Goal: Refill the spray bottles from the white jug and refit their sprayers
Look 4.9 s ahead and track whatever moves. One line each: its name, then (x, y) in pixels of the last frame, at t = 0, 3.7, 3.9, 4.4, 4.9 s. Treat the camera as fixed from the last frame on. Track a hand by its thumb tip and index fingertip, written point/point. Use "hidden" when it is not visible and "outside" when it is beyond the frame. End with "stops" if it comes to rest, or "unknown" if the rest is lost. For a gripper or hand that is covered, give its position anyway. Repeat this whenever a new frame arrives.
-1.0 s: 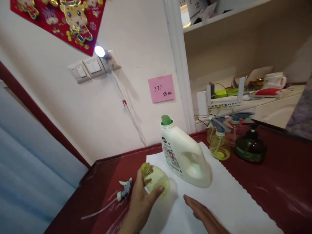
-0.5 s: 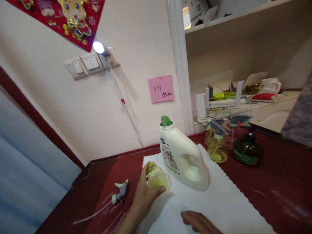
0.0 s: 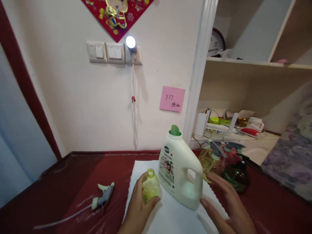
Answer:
white jug with green spout: (179, 169) hidden (211, 173) stops

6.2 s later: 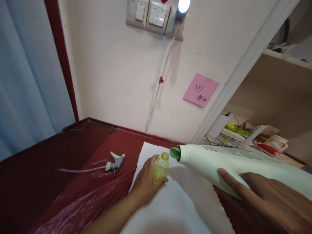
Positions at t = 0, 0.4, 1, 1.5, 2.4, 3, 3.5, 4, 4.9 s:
white jug with green spout: (243, 172) (243, 171) (243, 171) (243, 171) (242, 171) (241, 171) (240, 170) (239, 170) (206, 163)
right hand: (227, 194)/(219, 174) (233, 193)/(219, 172) (234, 195)/(220, 173) (234, 196)/(220, 173) (233, 196)/(219, 172) (232, 194)/(218, 172) unknown

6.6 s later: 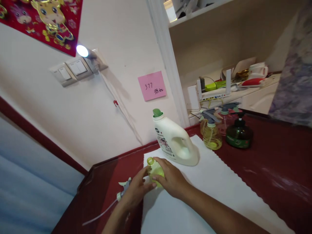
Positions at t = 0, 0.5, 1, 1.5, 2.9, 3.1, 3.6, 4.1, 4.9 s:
grey and pale green trigger sprayer with tube: (125, 189) (126, 189) (98, 162) (106, 137) (147, 153) (147, 153) (148, 153) (149, 154) (144, 156)
left hand: (157, 182)/(155, 165) (122, 198)/(125, 190) (102, 167)/(100, 162) (111, 141)/(110, 141) (150, 158)/(148, 155) (150, 159)/(149, 154) (153, 158)/(149, 155) (155, 158)/(149, 157) (152, 160)/(151, 156)

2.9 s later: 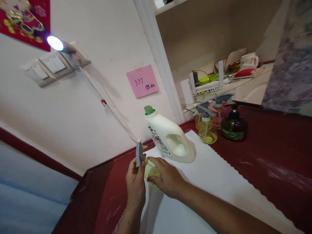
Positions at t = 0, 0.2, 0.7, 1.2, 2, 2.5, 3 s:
left hand: (143, 160)/(142, 156) (143, 160)/(143, 155) (147, 160)/(143, 156) (149, 159)/(143, 158) (146, 161)/(145, 157) (146, 160)/(144, 154) (141, 171)/(138, 163)

